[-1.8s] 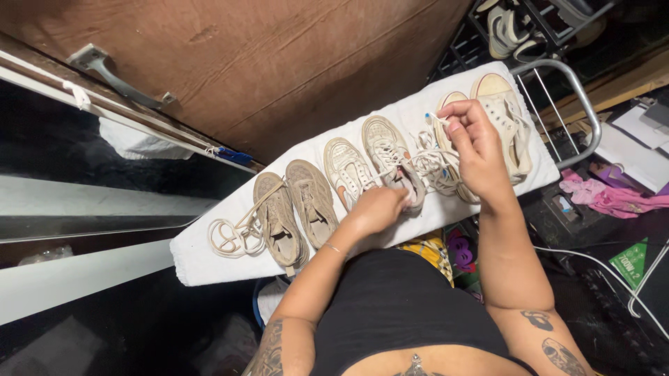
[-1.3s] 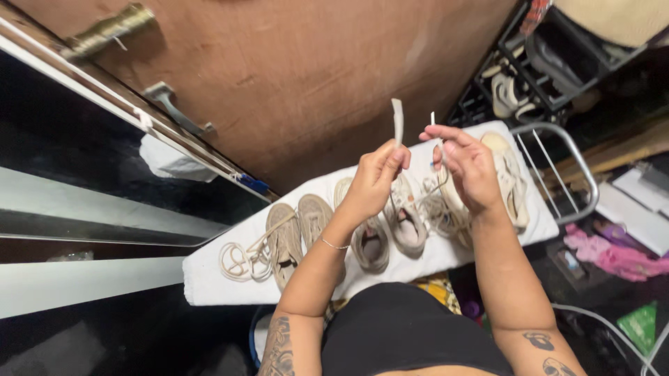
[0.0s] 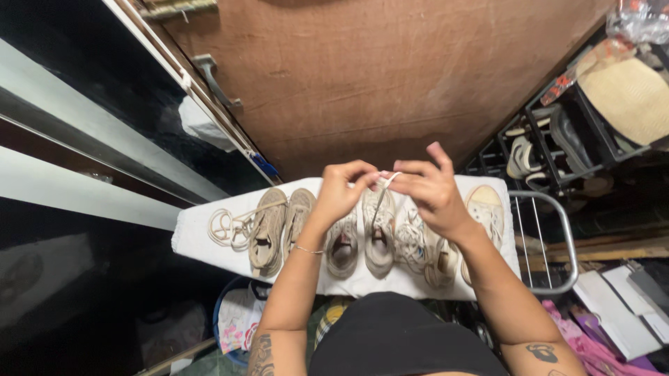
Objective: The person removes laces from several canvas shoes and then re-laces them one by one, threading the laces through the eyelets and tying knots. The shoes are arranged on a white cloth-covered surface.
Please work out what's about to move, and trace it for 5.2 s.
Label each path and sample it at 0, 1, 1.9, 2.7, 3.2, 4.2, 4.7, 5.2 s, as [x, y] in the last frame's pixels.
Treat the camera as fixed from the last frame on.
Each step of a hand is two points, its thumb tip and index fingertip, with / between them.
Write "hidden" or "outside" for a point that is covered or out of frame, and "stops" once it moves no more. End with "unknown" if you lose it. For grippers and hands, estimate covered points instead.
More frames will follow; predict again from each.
white sneaker shoelace: [383, 188] [355, 222] [362, 230] [370, 221] [369, 211] [363, 214] stops
left hand: [374, 177]/[378, 175] [259, 217]/[250, 213] [343, 230]/[340, 228] [351, 212]/[357, 219] [358, 214]/[363, 206] [368, 213]/[355, 210] [357, 210]/[362, 202] [342, 211]/[346, 205]
right hand: [415, 193]/[392, 186] [454, 205]/[448, 203] [387, 232]/[390, 230] [394, 201]/[386, 207] [378, 207]/[370, 201] [373, 213]/[366, 210] [376, 221]/[370, 215] [391, 221]/[390, 218]

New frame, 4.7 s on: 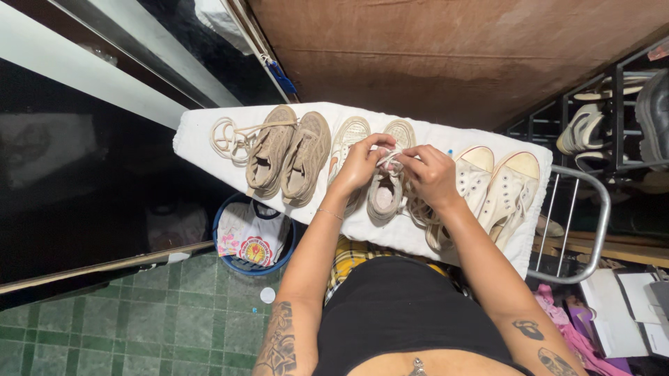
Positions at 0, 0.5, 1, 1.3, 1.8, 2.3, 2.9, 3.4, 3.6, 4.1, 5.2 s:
long flat white shoelace: [417, 205] [417, 205] [417, 205] [434, 184] [433, 178] [450, 169] [465, 150] [540, 148] [523, 157] [472, 172] [492, 163]
left hand: [384, 151]/[392, 143] [368, 148]/[374, 143] [348, 148]/[349, 143] [371, 156]/[375, 144] [411, 173]/[413, 161] [446, 171]/[448, 150] [427, 148]/[428, 154] [391, 140]/[390, 149] [356, 129]/[359, 135] [445, 156]/[450, 153] [481, 154]/[477, 160]
right hand: [403, 166]/[400, 158] [420, 168]/[420, 166] [430, 191]/[430, 189] [448, 178]/[447, 171] [445, 164]/[446, 166] [457, 160]/[458, 164] [529, 149]/[523, 134] outside outside [486, 156]/[490, 131] [491, 166]/[490, 153]

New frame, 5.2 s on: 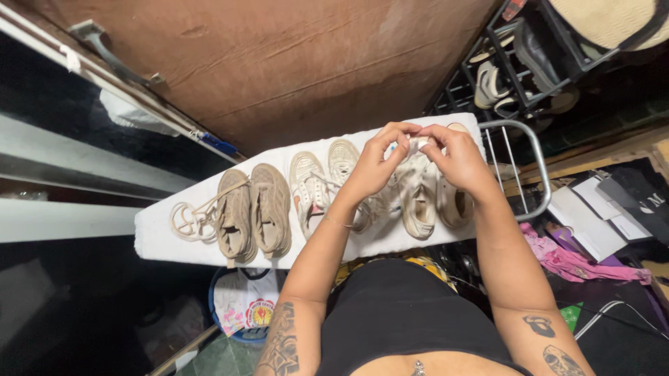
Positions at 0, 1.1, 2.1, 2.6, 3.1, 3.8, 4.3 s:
long flat white shoelace: [414, 151] [443, 167] [422, 170] [426, 170] [420, 175] [430, 172] [429, 174]
left hand: [407, 143]/[407, 148] [391, 133]/[403, 145] [418, 166]/[404, 160] [425, 151]/[426, 148] [418, 158]/[419, 155] [421, 160]/[420, 147] [424, 161]/[420, 147]
right hand: [423, 147]/[417, 135] [499, 140]/[486, 142] [425, 162]/[428, 160] [430, 157]/[430, 154] [418, 162]/[433, 163] [434, 166]/[434, 162] [435, 164]/[434, 165]

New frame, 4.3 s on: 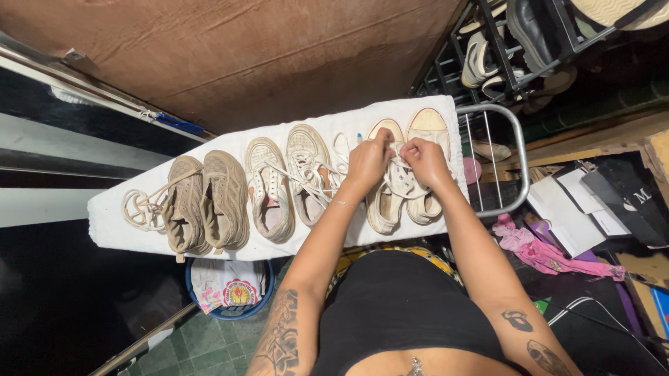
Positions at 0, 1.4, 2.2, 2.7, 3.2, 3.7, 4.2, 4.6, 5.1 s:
long flat white shoelace: [397, 165] [392, 171] [371, 159] [374, 160] [379, 154] [389, 138] [393, 146] [407, 105] [416, 116]
white canvas shoe with cream toe cap: [387, 176] [383, 176] [380, 177] [380, 176] [385, 166] [389, 139] [391, 154] [376, 135] [386, 140]
left hand: [392, 151]/[387, 137] [384, 157]/[379, 150] [365, 157]/[363, 149] [364, 151]/[365, 151] [358, 126]/[360, 125] [361, 114]/[360, 112] [384, 96]/[381, 95] [378, 64]/[375, 62] [371, 37]/[374, 35]
right hand: [405, 153]/[404, 154] [392, 145]/[390, 147] [375, 156]/[377, 156] [385, 150]/[377, 147] [402, 118]/[392, 107] [420, 103]/[413, 101] [443, 88]/[432, 92] [522, 66]/[508, 68] [610, 41]/[594, 50]

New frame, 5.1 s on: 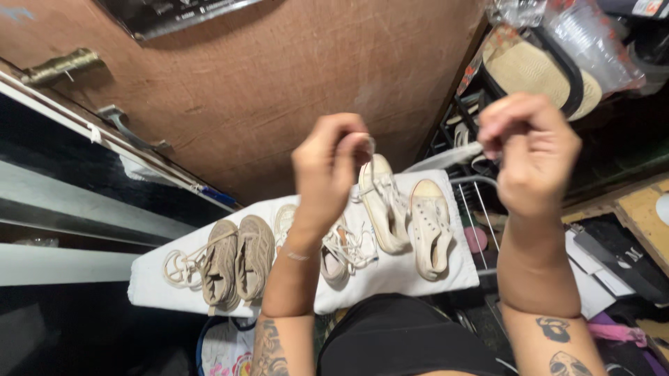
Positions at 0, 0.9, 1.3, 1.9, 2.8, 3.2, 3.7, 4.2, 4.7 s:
long flat white shoelace: [395, 175] [405, 181] [407, 211] [369, 179] [355, 159] [344, 192] [346, 189] [366, 211] [424, 163]
white canvas shoe with cream toe cap: [383, 204] [385, 201] [388, 214] [372, 205] [373, 220] stops
left hand: [361, 128]/[362, 128] [275, 18]/outside outside outside outside [334, 156]/[334, 155] [328, 161]/[326, 163] [330, 59]/[329, 63] outside
right hand: [511, 127]/[498, 132] outside/[643, 5] outside/[641, 1] outside [432, 4]/[429, 14] [366, 173]/[361, 172] [372, 183]/[372, 180] [449, 46]/[452, 58] outside

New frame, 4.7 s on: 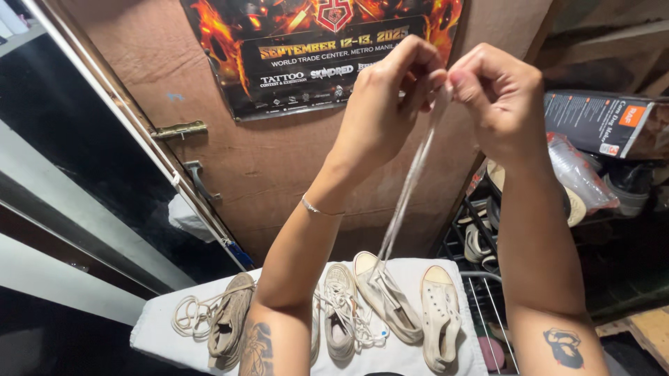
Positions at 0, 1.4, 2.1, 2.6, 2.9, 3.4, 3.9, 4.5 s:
long flat white shoelace: [408, 193] [377, 286] [409, 271] [443, 282] [383, 281] [369, 285] [368, 281] [358, 288]
left hand: [442, 71]/[436, 66] [386, 309]/[375, 301] [385, 295]/[379, 290] [373, 294]/[371, 286] [369, 291]/[368, 285] [364, 291]/[363, 286] [361, 280]/[360, 280] [358, 298]/[363, 287]
right hand: [450, 72]/[455, 96] [388, 282]/[393, 282] [479, 230]/[465, 212] unknown

